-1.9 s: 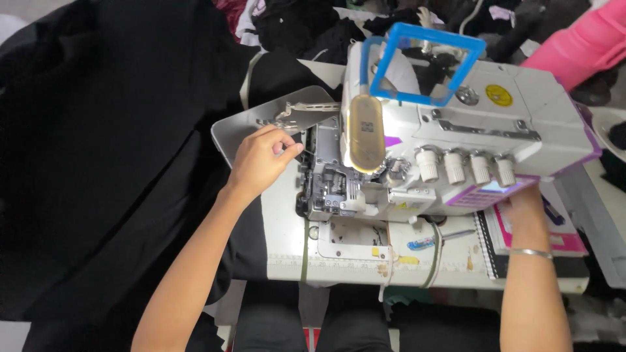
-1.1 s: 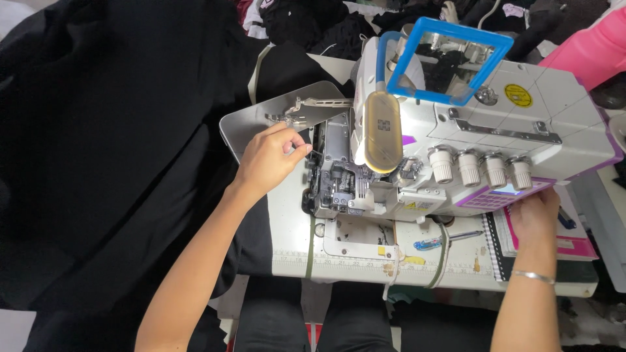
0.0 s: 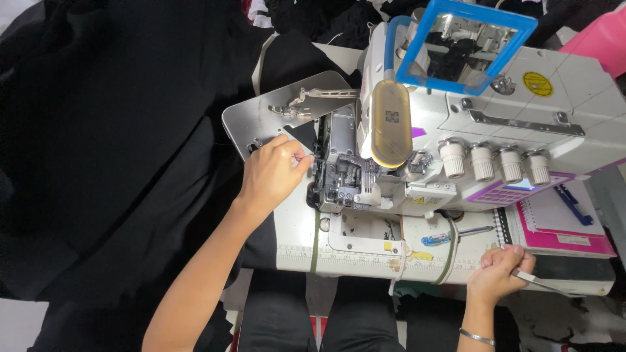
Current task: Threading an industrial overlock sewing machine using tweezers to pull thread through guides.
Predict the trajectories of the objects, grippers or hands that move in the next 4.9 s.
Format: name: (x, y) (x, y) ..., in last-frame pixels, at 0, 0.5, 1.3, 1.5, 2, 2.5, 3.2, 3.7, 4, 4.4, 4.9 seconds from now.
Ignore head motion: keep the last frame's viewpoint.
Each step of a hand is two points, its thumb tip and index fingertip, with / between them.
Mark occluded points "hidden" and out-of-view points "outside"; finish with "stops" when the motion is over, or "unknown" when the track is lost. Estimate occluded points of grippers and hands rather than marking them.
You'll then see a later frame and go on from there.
metal tweezers: (534, 280) (528, 279) (525, 276) (525, 276) (519, 275) (519, 272) (513, 272) (506, 274) (504, 273) stops
yellowish oval gooseneck lamp: (390, 122) (390, 122) (390, 122) (390, 122) (390, 122) (367, 127) (412, 140) (408, 141) (415, 141) stops
left hand: (308, 158)/(298, 164) (308, 154)/(298, 162) (366, 169)/(357, 158) (356, 155)/(353, 166) (332, 129)/(341, 114) (386, 169)/(348, 100) (430, 187)/(398, 118) (423, 185)/(399, 135) (460, 173)/(402, 134) (438, 162)/(412, 131) (444, 163)/(405, 117)
right hand: (519, 249)/(508, 253) (512, 247)/(503, 251) (508, 246)/(499, 252) (508, 246)/(499, 253) (507, 245)/(498, 250) (507, 244)/(497, 246) (503, 244)/(493, 247) (499, 246)/(491, 247) stops

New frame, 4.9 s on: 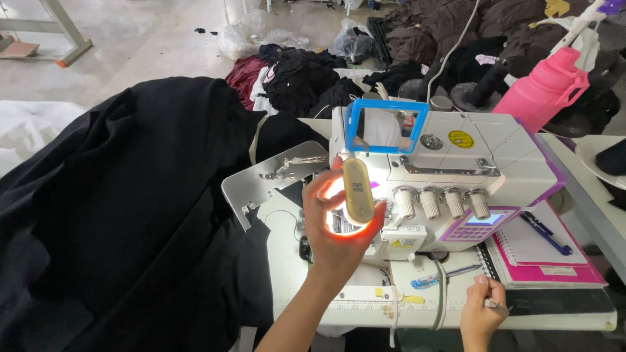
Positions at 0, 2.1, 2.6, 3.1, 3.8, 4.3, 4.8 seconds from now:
metal tweezers: (494, 306) (477, 304) (473, 298) hidden hidden hidden hidden
yellowish oval gooseneck lamp: (358, 191) (337, 192) stops
right hand: (483, 279)/(477, 280) (475, 278)/(469, 278) (477, 277)/(468, 283) (457, 290)/(457, 291) (456, 325)/(449, 332) unknown

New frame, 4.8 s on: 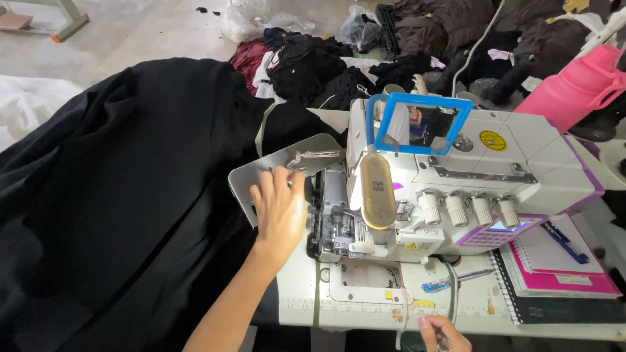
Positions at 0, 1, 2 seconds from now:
metal tweezers: hidden (403, 335) (348, 287)
left hand: (290, 198)/(301, 183) (336, 203)/(347, 215) (345, 187)/(353, 183)
right hand: (421, 320)/(420, 324) (389, 306)/(383, 304) (362, 261)/(364, 256)

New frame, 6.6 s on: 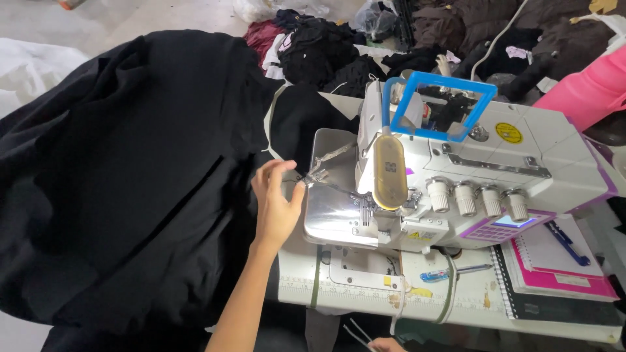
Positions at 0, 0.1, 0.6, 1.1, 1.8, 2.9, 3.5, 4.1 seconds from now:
metal tweezers: hidden (369, 346) (381, 331) (397, 311) (340, 259) (411, 320) (450, 277) (453, 293)
metal presser foot arm: (328, 160) (327, 126) stops
black thread: (328, 186) (337, 190) hidden hidden hidden (377, 338) hidden hidden
left hand: (311, 186)/(301, 166) (319, 188)/(320, 176) (346, 170)/(342, 174) (348, 175)/(334, 177) (354, 157)/(354, 153) (368, 324)/(369, 342) (357, 265)/(361, 271) (400, 325)/(399, 306)

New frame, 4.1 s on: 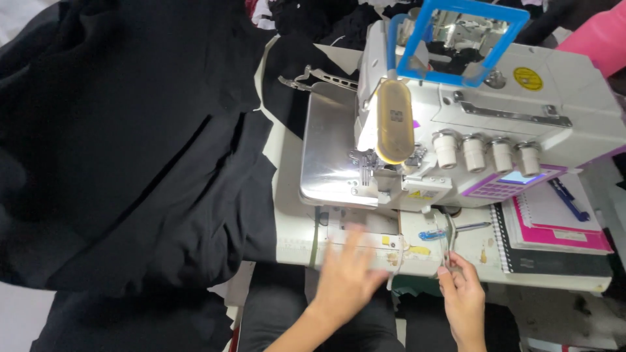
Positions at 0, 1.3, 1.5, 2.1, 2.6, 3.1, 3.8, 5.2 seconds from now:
metal tweezers: (445, 252) (458, 238) stops
blue-handled thread snips: (569, 200) (569, 200) (569, 200) (569, 200) (566, 214) (425, 284) (457, 252) (452, 248)
right hand: (440, 268)/(447, 253) (488, 281)/(482, 277) (484, 287)/(479, 284) (524, 269)/(527, 263) (566, 250)/(572, 244) (417, 316)/(427, 314) (423, 246)/(434, 252) (340, 194)/(381, 191)

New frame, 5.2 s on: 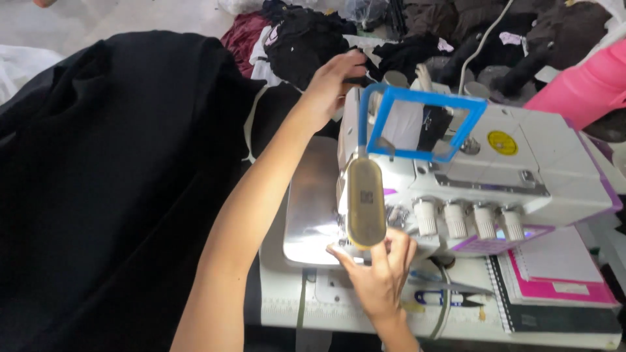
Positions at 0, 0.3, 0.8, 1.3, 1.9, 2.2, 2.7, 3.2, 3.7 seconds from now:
left hand: (352, 57)/(361, 59) (387, 62)/(390, 72) (339, 79)/(341, 67) (247, 218)/(249, 213) (267, 239)/(269, 234) (326, 235)/(322, 201) (364, 246)/(342, 186) (374, 216)/(370, 179) (386, 234)/(373, 179)
right hand: (328, 250)/(369, 247) (333, 245)/(366, 242) (373, 276)/(381, 282) (530, 288)/(529, 280) (494, 79)/(481, 77) (442, 94)/(422, 85) (443, 101)/(412, 95) (448, 105)/(411, 100) (455, 107)/(420, 94)

